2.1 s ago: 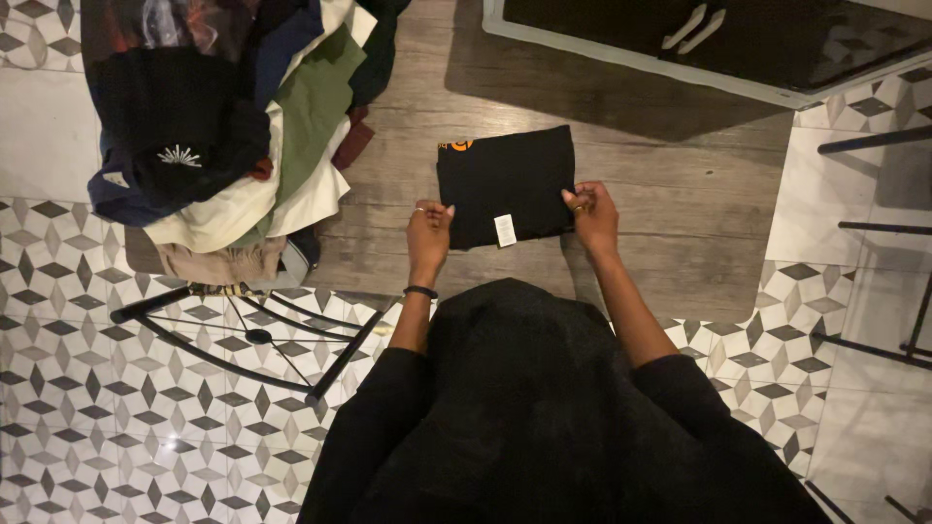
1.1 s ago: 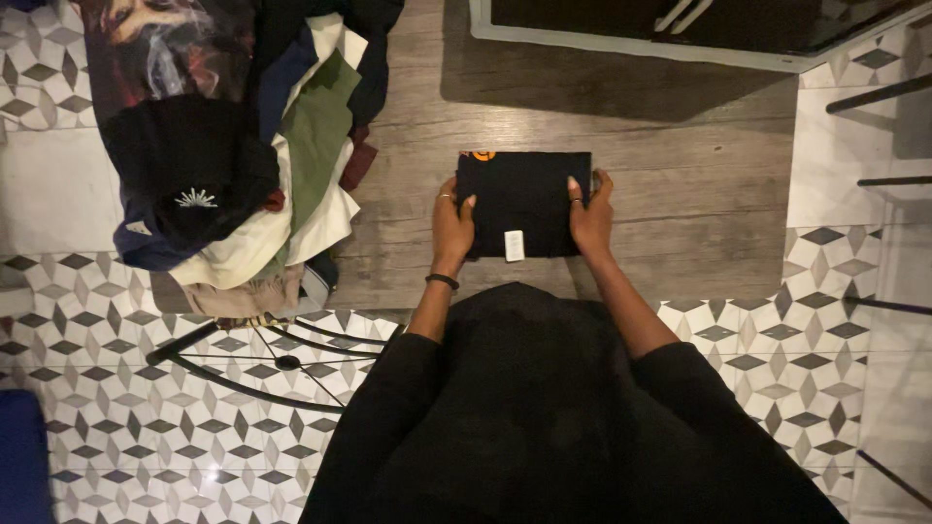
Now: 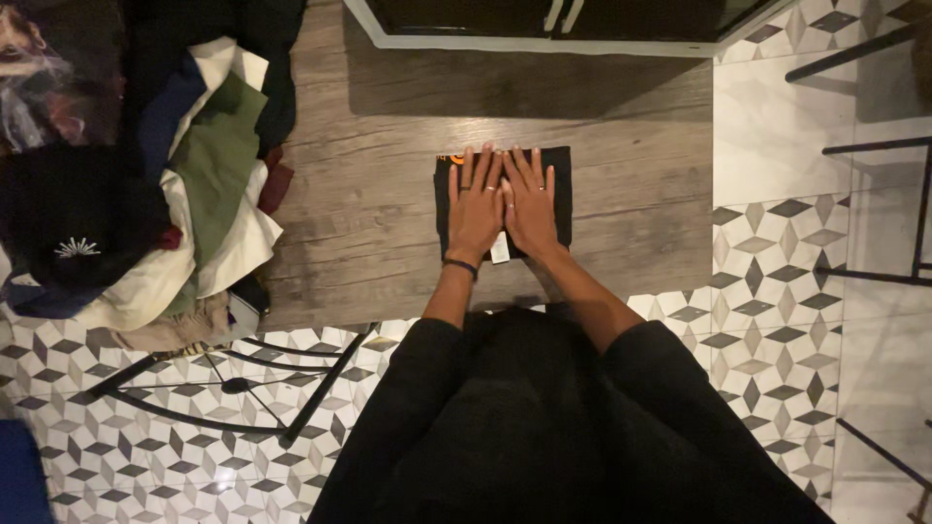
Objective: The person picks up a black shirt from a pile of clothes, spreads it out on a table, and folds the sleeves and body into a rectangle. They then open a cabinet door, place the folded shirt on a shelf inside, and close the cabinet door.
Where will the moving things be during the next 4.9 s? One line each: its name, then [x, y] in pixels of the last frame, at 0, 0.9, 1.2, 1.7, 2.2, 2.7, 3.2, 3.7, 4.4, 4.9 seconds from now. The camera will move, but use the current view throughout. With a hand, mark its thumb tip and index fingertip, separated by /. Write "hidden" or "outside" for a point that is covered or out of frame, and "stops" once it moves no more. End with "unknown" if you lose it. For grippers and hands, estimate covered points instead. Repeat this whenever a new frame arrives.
folded black shirt: [504, 202] [512, 212] [506, 211] [514, 210] [535, 207] [538, 206] [553, 198] [557, 199] [555, 200] [548, 203]
tinted translucent cabinet door: hidden hidden hidden hidden hidden hidden hidden outside outside [284, 15]
left hand: [501, 186]/[497, 150] [460, 194]/[451, 162] [487, 240]/[481, 205] [474, 228]/[464, 197] [495, 229]/[495, 200] [522, 230]/[514, 193] [566, 140]/[566, 125] outside [578, 111]/[518, 96] [359, 169]/[308, 178]
right hand: [504, 189]/[505, 155] [534, 208]/[555, 169] [523, 240]/[530, 203] [538, 234]/[546, 201] [555, 227]/[554, 196] [544, 223]/[545, 188] [522, 233]/[540, 184] stops

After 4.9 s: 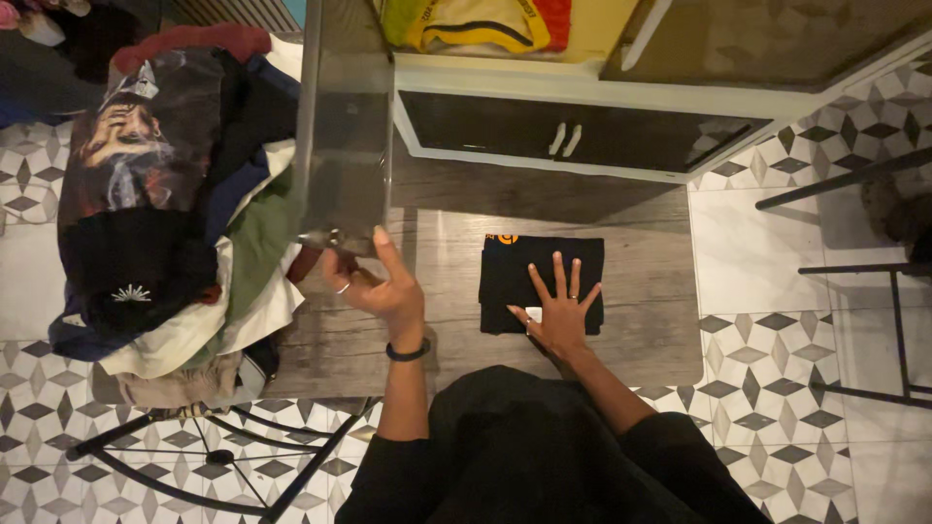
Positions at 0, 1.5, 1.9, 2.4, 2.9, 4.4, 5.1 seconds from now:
folded black shirt: [542, 285] [500, 285] [490, 284] [495, 285] [494, 281] [483, 21] [471, 16]
tinted translucent cabinet door: [347, 124] [325, 108] stops
left hand: [382, 235]/[341, 237] [462, 287]/[447, 279] [446, 286]/[442, 284] [449, 289]/[447, 285] [453, 289]/[443, 272] outside [398, 4]/outside
right hand: [511, 309]/[531, 265] [523, 282]/[539, 280] [526, 294]/[525, 288] [532, 297]/[530, 288] [528, 294]/[527, 287] [524, 13]/outside [514, 21]/outside

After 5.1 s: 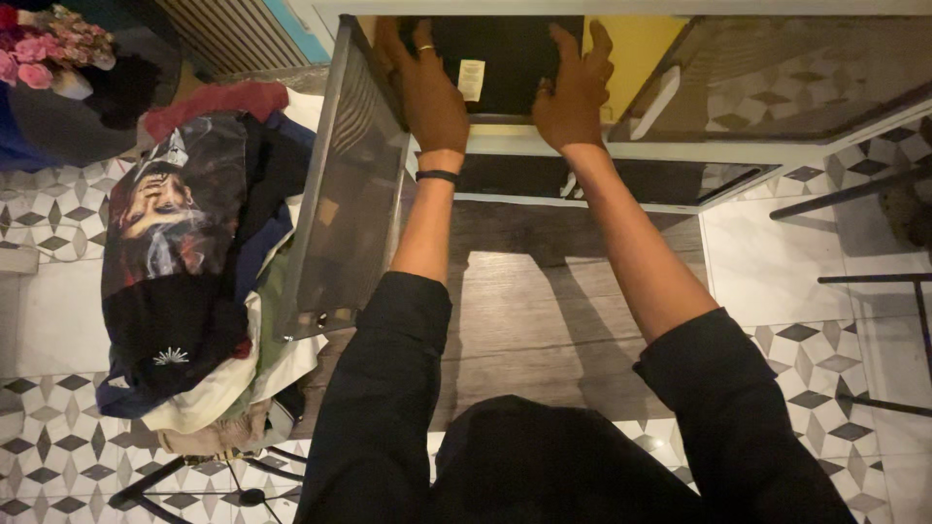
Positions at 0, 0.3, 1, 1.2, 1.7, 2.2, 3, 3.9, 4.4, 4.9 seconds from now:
tinted translucent cabinet door: [349, 182] [349, 182] [349, 182] [349, 182] [349, 182] [349, 182] [363, 218] [494, 172] [489, 122] [477, 110]
left hand: [430, 73]/[425, 23] [491, 39]/[476, 8] [490, 39]/[465, 4] [485, 70]/[465, 34] [504, 189]/[487, 143] [484, 375]/[470, 343] [359, 337]/[373, 311] [580, 289]/[563, 279] [629, 200]/[616, 185] [618, 174]/[603, 165]
right hand: [546, 85]/[554, 31] [524, 57]/[531, 9] [514, 64]/[531, 24] [511, 83]/[512, 49] [532, 212]/[518, 176] [550, 369]/[549, 342] [542, 370]/[540, 342] [541, 370]/[541, 340] [547, 373]/[557, 332] [559, 376]/[559, 337]

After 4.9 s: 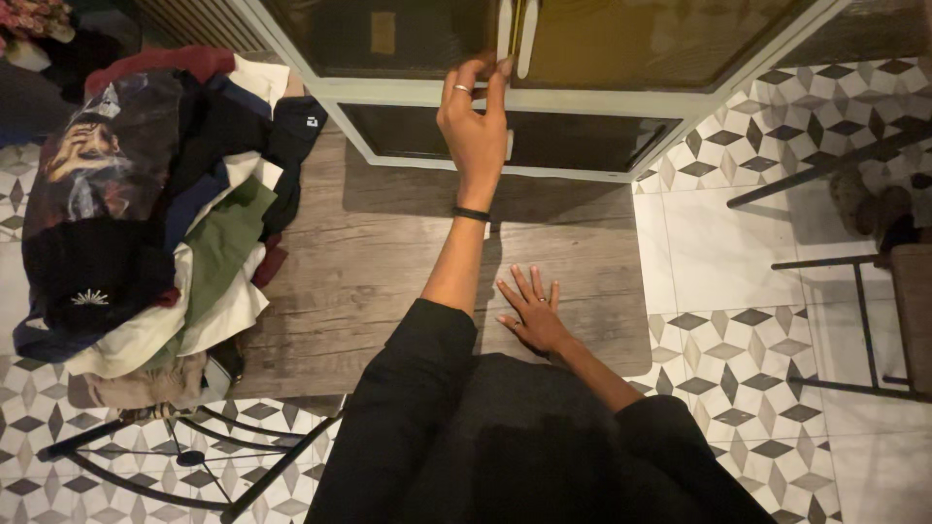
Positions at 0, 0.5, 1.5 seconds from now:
tinted translucent cabinet door: [390, 38] [402, 44] [423, 55]
left hand: [498, 70]/[487, 64] [499, 68]/[492, 57] [413, 264]/[409, 251]
right hand: [500, 320]/[499, 283] [499, 321]/[499, 283] [482, 300]/[487, 278]

